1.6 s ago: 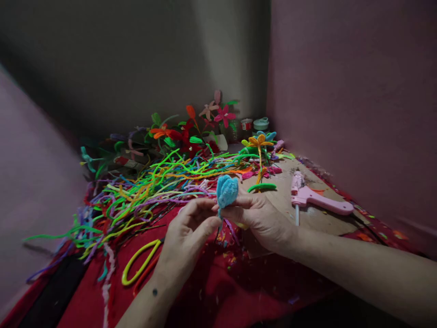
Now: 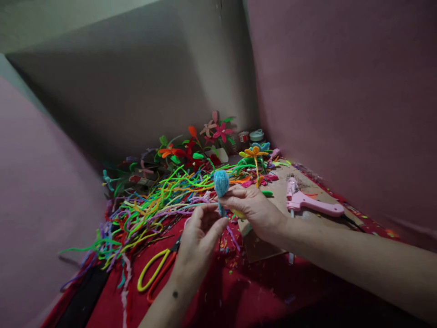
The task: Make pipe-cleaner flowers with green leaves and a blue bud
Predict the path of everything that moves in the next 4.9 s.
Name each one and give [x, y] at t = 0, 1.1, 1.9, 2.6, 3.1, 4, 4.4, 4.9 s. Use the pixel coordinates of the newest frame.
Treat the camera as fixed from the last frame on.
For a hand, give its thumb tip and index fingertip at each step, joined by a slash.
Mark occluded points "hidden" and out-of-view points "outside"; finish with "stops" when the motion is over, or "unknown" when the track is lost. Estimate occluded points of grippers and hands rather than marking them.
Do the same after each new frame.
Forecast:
blue pipe-cleaner flower bud: [221, 185] [221, 189] [220, 196] [218, 192] [211, 203] [215, 210] stops
small yellowish tape roll: [239, 213] hidden hidden hidden hidden [229, 198] stops
left hand: [229, 216]/[221, 209] [222, 210]/[220, 220] [224, 220]/[226, 231] [204, 208]/[200, 191] [210, 206]/[214, 197] [213, 203]/[210, 203] [215, 215]/[215, 216] [212, 223]/[216, 219]
right hand: [219, 198]/[213, 202] [219, 205]/[215, 206] [219, 212]/[216, 212] [215, 208]/[212, 209] [212, 217]/[209, 219] [217, 216]/[213, 215] [221, 212]/[214, 212] [223, 213]/[217, 214]

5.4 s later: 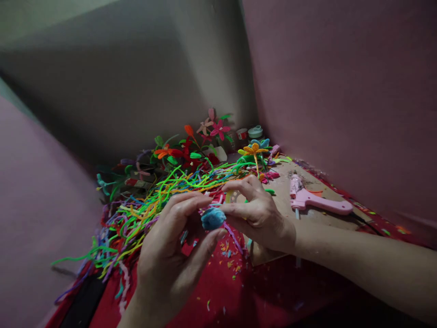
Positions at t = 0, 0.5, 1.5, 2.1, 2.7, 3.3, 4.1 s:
blue pipe-cleaner flower bud: [212, 220] [227, 182] [225, 185] [232, 186] [231, 186] [230, 186] [217, 225]
small yellowish tape roll: [232, 197] hidden hidden hidden hidden hidden [227, 205]
left hand: [216, 233]/[214, 205] [224, 211]/[221, 202] [223, 215]/[225, 222] [224, 214]/[227, 214] [223, 214]/[228, 222] [226, 214]/[231, 214] [221, 242]/[222, 218]
right hand: [225, 214]/[217, 214] [225, 200]/[220, 201] [224, 211]/[220, 212] [224, 205]/[219, 203] [225, 210]/[214, 208] [226, 204]/[219, 215] [224, 224]/[217, 220]

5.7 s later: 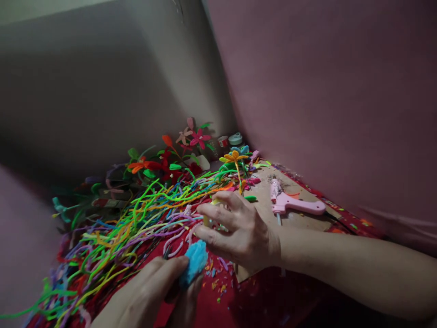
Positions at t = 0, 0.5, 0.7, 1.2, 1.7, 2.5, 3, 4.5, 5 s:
blue pipe-cleaner flower bud: hidden hidden hidden [199, 254] [217, 194] [218, 195] [206, 196] [210, 197] [214, 191]
small yellowish tape roll: [217, 210] [213, 216] [213, 218] [212, 218] hidden hidden hidden hidden hidden
right hand: [208, 239]/[199, 233] [208, 245]/[200, 239] [208, 248]/[200, 241] [208, 238]/[201, 232] [210, 212]/[203, 216] [208, 214]/[203, 217] [206, 223]/[202, 227] [209, 221]/[208, 218] [211, 215]/[210, 212]

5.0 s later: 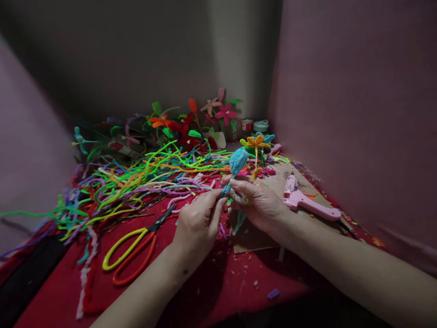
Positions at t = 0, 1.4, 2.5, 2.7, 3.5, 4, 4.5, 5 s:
blue pipe-cleaner flower bud: [238, 163] [233, 166] [234, 167] [234, 168] [234, 172] [233, 170] [230, 168] [221, 164]
left hand: [225, 202]/[229, 196] [224, 193]/[225, 202] [221, 192]/[222, 200] [221, 194]/[224, 201] [225, 203]/[222, 212] [228, 198]/[222, 214] [226, 197]/[228, 209] [219, 191]/[224, 204]
right hand: [230, 184]/[227, 182] [224, 191]/[217, 187] [225, 190]/[217, 187] [225, 191]/[221, 190] [225, 193]/[220, 191] [224, 192]/[220, 191] [224, 194]/[225, 197] [215, 188]/[217, 192]

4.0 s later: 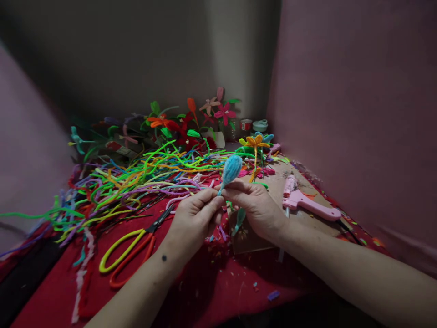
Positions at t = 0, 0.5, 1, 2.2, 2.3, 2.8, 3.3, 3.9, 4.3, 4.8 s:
blue pipe-cleaner flower bud: [231, 170] [228, 167] [219, 163] [216, 167] [216, 167] [217, 169] [220, 173] [218, 170] [221, 171] [224, 174]
left hand: [226, 199]/[221, 214] [224, 197]/[227, 210] [217, 191]/[222, 204] [210, 189]/[213, 201] [211, 189]/[213, 202] [211, 191]/[215, 201] [207, 201]/[213, 202] [210, 194]/[213, 204] [219, 201]/[218, 201] [208, 203]/[215, 200]
right hand: [223, 193]/[218, 192] [223, 194]/[223, 198] [214, 188]/[216, 192] [211, 189]/[207, 188] [211, 190]/[208, 190] [210, 189]/[211, 195] [209, 191]/[206, 187] [209, 190]/[207, 197] [211, 188]/[209, 193] [210, 191]/[206, 192]

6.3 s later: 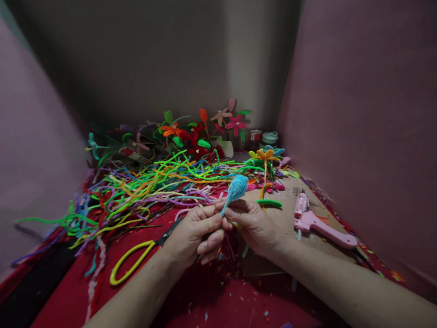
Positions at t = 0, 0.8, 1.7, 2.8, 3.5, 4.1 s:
left hand: [224, 215]/[228, 226] [224, 211]/[222, 224] [229, 214]/[227, 223] [223, 210]/[222, 224] [224, 211]/[227, 225] [224, 219]/[224, 215]

